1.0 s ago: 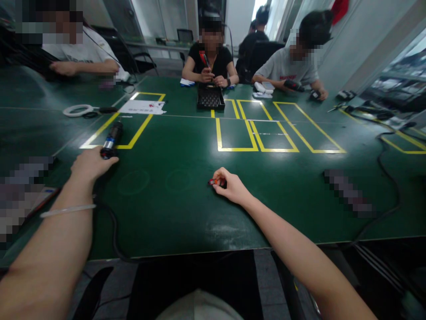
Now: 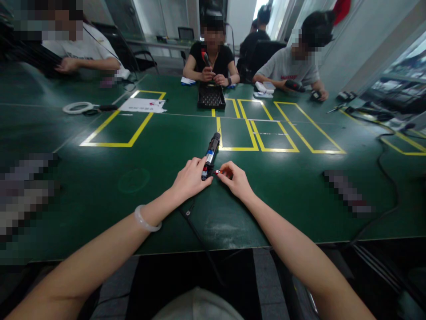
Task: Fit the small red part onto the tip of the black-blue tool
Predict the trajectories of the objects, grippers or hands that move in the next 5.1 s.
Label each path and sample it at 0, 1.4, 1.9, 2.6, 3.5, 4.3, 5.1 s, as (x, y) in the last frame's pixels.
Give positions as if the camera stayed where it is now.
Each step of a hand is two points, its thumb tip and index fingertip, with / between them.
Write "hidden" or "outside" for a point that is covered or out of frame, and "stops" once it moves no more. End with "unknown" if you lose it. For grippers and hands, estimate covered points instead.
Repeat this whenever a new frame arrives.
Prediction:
black-blue electric screwdriver: (210, 156) (198, 148) (140, 139) (112, 136) (112, 137) (110, 138) (182, 147)
small red part: (218, 172) (193, 163) (137, 152) hidden (208, 175) (211, 174) (214, 171)
left hand: (211, 178)/(208, 160) (198, 164)/(191, 150) (146, 153)/(132, 144) (112, 147)/(101, 147) (207, 174)/(212, 162) (120, 155)/(105, 148) (187, 168)/(180, 153)
right hand: (218, 175)/(220, 173) (220, 176)/(216, 174) (220, 176)/(216, 176) (220, 175)/(216, 174) (208, 181)/(207, 173) (209, 177)/(209, 173) (212, 173)/(213, 169)

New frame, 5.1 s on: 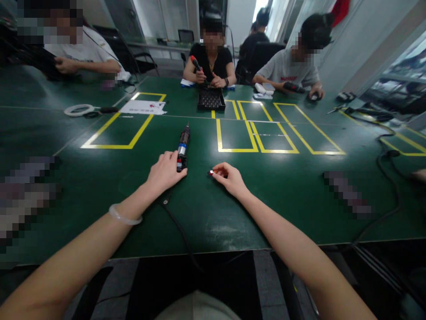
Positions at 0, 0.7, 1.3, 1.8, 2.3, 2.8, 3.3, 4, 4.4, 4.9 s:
black-blue electric screwdriver: (182, 149) (212, 157) (212, 157) (211, 157) (182, 147) (127, 141) (121, 137) stops
small red part: (214, 172) (217, 173) (212, 173) (208, 171) (179, 161) (126, 155) (155, 160) (201, 169) (209, 181) (211, 178)
left hand: (187, 169)/(180, 155) (211, 179)/(208, 162) (212, 178)/(207, 161) (209, 174)/(205, 157) (183, 162)/(174, 150) (136, 154)/(120, 149) (130, 151)/(118, 149) (204, 169)/(207, 167) (208, 178)/(213, 167) (134, 156)/(113, 142)
right hand: (212, 175)/(213, 171) (217, 174)/(218, 174) (217, 175)/(212, 175) (219, 177)/(211, 173) (218, 177)/(213, 175) (218, 176)/(213, 177) (217, 177)/(213, 178) (216, 177)/(211, 176) (210, 185)/(208, 181) (212, 182)/(211, 178)

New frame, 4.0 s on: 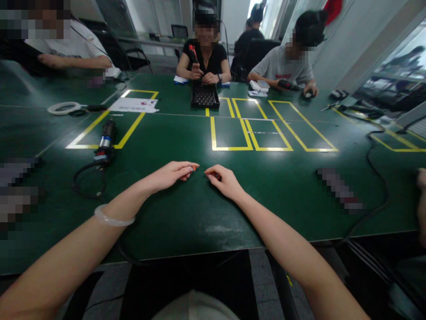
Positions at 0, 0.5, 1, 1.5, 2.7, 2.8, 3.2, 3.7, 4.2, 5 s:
black-blue electric screwdriver: (105, 142) (105, 142) (107, 139) (123, 142) (201, 156) (202, 157) (183, 149) (119, 141) (110, 140) (111, 144)
small red part: (194, 168) (202, 180) (204, 177) (205, 175) (202, 174) (203, 174) (181, 166) (117, 157) (108, 154) (203, 178)
left hand: (196, 169)/(200, 166) (201, 178)/(207, 166) (123, 156)/(101, 141) (135, 161)/(122, 146) (206, 177)/(204, 158) (206, 176)/(204, 158) (183, 168)/(180, 151) (125, 158)/(112, 144) (116, 153)/(103, 155) (202, 179)/(206, 172)
right hand: (209, 176)/(205, 175) (203, 184)/(201, 181) (205, 181)/(204, 177) (206, 178)/(206, 174) (208, 176)/(203, 176) (208, 177)/(203, 174) (210, 174)/(207, 170) (209, 175)/(206, 173) (209, 176)/(206, 175) (207, 181)/(203, 175)

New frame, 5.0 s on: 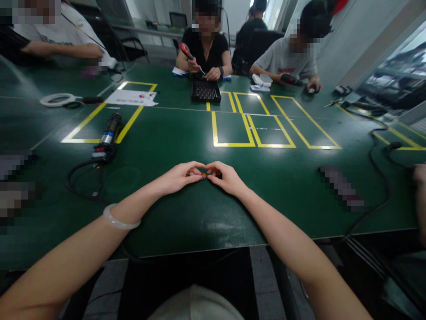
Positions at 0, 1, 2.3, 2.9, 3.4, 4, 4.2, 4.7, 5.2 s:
black-blue electric screwdriver: (108, 138) (110, 135) (204, 153) (205, 153) (203, 151) (156, 137) (130, 135) (110, 133) (109, 135)
small red part: (204, 175) (210, 172) (210, 168) (206, 168) (201, 167) (156, 153) (130, 151) (159, 157) (189, 164)
left hand: (204, 176)/(207, 169) (125, 151)/(101, 140) (206, 175)/(201, 156) (207, 174)/(202, 156) (204, 170)/(199, 151) (162, 155)/(150, 142) (140, 152)/(123, 142) (117, 147)/(106, 147) (191, 162)/(195, 157)

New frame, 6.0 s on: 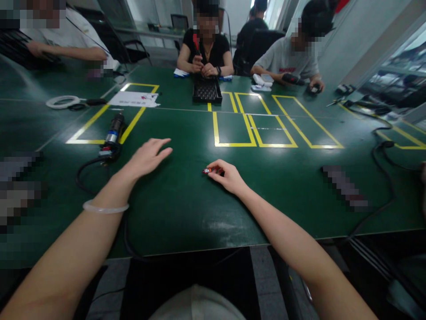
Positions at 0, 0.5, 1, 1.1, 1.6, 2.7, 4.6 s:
black-blue electric screwdriver: (113, 136) (117, 135) (160, 141) (175, 143) (204, 155) (193, 149) (111, 138)
small red part: (208, 171) (209, 170) (212, 169) (213, 168) (212, 169) (189, 168) (142, 144)
left hand: (170, 152)/(168, 142) (129, 155)/(114, 138) (175, 162)/(165, 144) (182, 165)/(174, 146) (211, 181)/(206, 155) (193, 169)/(188, 152) (143, 146)/(143, 142)

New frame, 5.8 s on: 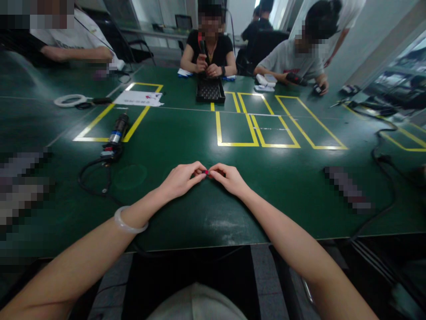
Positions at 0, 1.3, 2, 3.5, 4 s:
black-blue electric screwdriver: (116, 136) (141, 138) (206, 155) (145, 138) (113, 133)
small red part: (207, 172) (209, 171) (209, 171) (142, 152) (112, 148)
left hand: (207, 175)/(206, 174) (151, 158)/(140, 146) (206, 181)/(204, 159) (150, 153)/(137, 142) (120, 147)/(104, 140)

